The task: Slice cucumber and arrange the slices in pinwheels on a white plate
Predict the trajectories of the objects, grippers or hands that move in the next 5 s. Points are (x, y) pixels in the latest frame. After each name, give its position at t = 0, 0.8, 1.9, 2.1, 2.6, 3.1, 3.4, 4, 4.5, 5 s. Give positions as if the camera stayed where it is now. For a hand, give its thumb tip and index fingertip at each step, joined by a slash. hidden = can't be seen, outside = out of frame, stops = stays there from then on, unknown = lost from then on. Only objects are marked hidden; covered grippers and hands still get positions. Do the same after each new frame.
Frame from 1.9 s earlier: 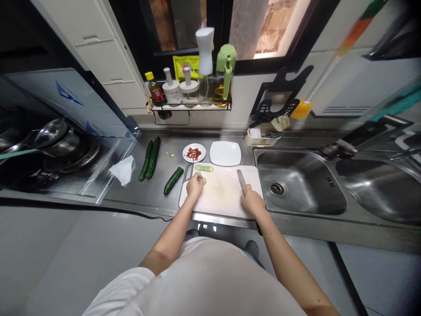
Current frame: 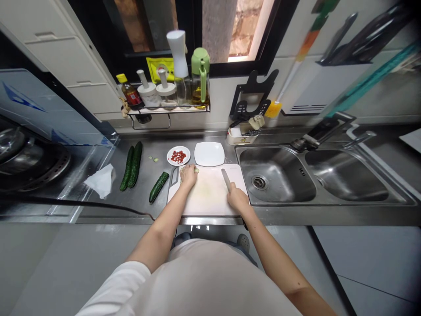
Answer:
kitchen knife: (227, 182) (227, 182) (217, 198) (217, 198) (215, 197) (213, 195) (214, 197) (213, 195) stops
cucumber slice: (197, 170) (204, 184) stops
left hand: (196, 171)/(196, 168) (200, 185)/(201, 182) (198, 185)/(198, 180) stops
right hand: (232, 193)/(231, 187) (232, 193)/(231, 187) (227, 207)/(223, 203) (227, 207)/(223, 203) (224, 207)/(219, 201) (222, 204)/(217, 198) (223, 205)/(219, 200) (221, 204)/(217, 198) (221, 203)/(217, 198) (221, 199)/(216, 195)

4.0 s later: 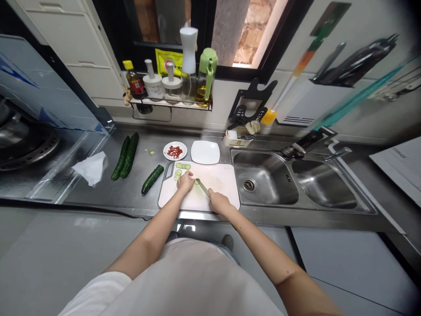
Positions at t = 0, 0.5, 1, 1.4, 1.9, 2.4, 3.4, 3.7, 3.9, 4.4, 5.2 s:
kitchen knife: (206, 191) (205, 191) (206, 188) (208, 191) (223, 186) stops
cucumber slice: (198, 183) (198, 183) (198, 183) (198, 183) (198, 181) (198, 182) (177, 181) (178, 180) (178, 179) hidden hidden
cucumber slice: (188, 167) (188, 167) (188, 167) (188, 167) (188, 167) (188, 167) (188, 167) (188, 167) (188, 167) (188, 167) (194, 178)
left hand: (193, 180)/(192, 176) (194, 180)/(192, 176) (194, 179)/(192, 176) (193, 180)/(192, 176) (195, 182)/(195, 178) (195, 180)/(197, 179) (175, 180)/(176, 177) (174, 181)/(176, 179) (176, 180)/(177, 178) (187, 168)/(187, 164) (193, 175)/(194, 174)
right hand: (213, 200)/(209, 194) (213, 200)/(209, 195) (213, 195)/(209, 192) (216, 199)/(212, 195) (226, 194)/(226, 191) stops

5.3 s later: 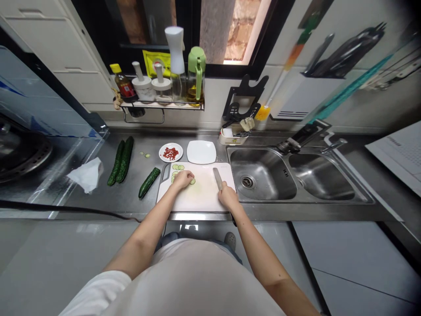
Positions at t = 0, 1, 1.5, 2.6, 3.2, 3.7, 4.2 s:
kitchen knife: (219, 182) (210, 191) (206, 196) (203, 191) stops
right hand: (223, 191)/(222, 187) (217, 201)/(215, 196) (215, 205)/(212, 201) (212, 199)/(207, 194) (212, 198)/(207, 194) stops

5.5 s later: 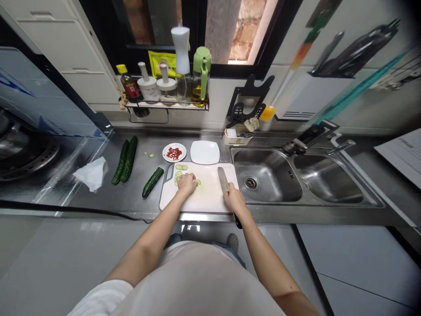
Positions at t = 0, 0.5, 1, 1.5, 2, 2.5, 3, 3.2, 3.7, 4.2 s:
kitchen knife: (224, 184) (225, 184) (223, 184) (222, 182) (221, 182) (222, 183) (222, 182) (222, 183) (222, 183) (213, 196)
cucumber slice: (198, 183) (198, 183) (198, 184) (182, 185) (178, 185) hidden hidden hidden (176, 186) (176, 186)
cucumber slice: (185, 168) (185, 168) (185, 168) (185, 168) (185, 168) (185, 167) (186, 167) (191, 171) (199, 184) (199, 185)
left hand: (197, 181)/(195, 179) (195, 181)/(195, 179) (196, 181)/(197, 180) (179, 184)/(180, 181) (174, 185)/(175, 183) (182, 169)/(181, 165) (183, 168)/(184, 166) (186, 171)/(188, 169) (194, 184)/(196, 181) (193, 182)/(194, 179)
right hand: (228, 192)/(228, 187) (229, 191)/(229, 186) (225, 193)/(227, 182) (224, 192)/(227, 181) (224, 192)/(225, 181) (224, 192)/(226, 184) (225, 192)/(226, 185) (225, 192)/(226, 186) (226, 192)/(228, 192) (221, 206)/(222, 206)

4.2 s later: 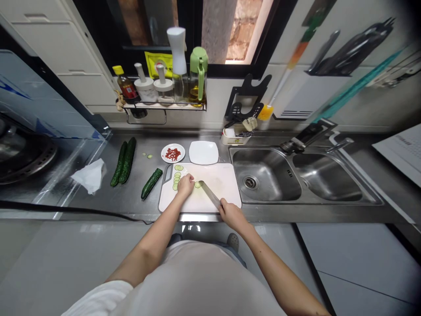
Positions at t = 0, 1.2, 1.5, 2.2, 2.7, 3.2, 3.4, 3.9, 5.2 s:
kitchen knife: (212, 197) (211, 196) (210, 196) (209, 195) (209, 192) (217, 191) (220, 187) (217, 185) (216, 185)
cucumber slice: (198, 184) (198, 184) (198, 184) (198, 184) (198, 184) (198, 185) (198, 185) (189, 188) (176, 190)
left hand: (192, 182)/(193, 179) (193, 182)/(193, 179) (193, 182)/(193, 179) (193, 182)/(193, 179) (193, 182)/(193, 179) (195, 184)/(194, 182) (195, 184)/(195, 183) (189, 186)/(187, 188) (173, 189)/(172, 187)
right hand: (221, 207)/(221, 206) (221, 209)/(219, 206) (220, 206)/(217, 204) (219, 206)/(217, 203) (222, 203)/(218, 200) (225, 201)/(225, 201) (225, 196)/(225, 197) (223, 196)/(223, 196) (222, 195)/(222, 195)

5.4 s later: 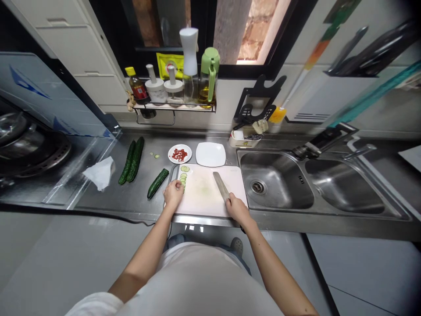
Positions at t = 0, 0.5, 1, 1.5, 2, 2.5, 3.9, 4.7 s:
kitchen knife: (222, 188) (222, 188) (223, 188) (223, 188) (223, 188) (220, 191) (214, 202) (213, 199)
cucumber slice: (186, 169) (185, 169) (185, 167) (187, 168) (204, 186) stops
left hand: (181, 186)/(181, 184) (185, 171)/(184, 167) (185, 170)/(185, 167) (185, 167)/(187, 166) (204, 186)/(204, 182) (199, 183)/(199, 180) stops
right hand: (228, 200)/(228, 199) (228, 199)/(228, 199) (229, 199)/(228, 199) (229, 199)/(229, 199) (229, 199)/(228, 199) (227, 203)/(227, 203) (225, 215)/(222, 213) (223, 213)/(220, 209)

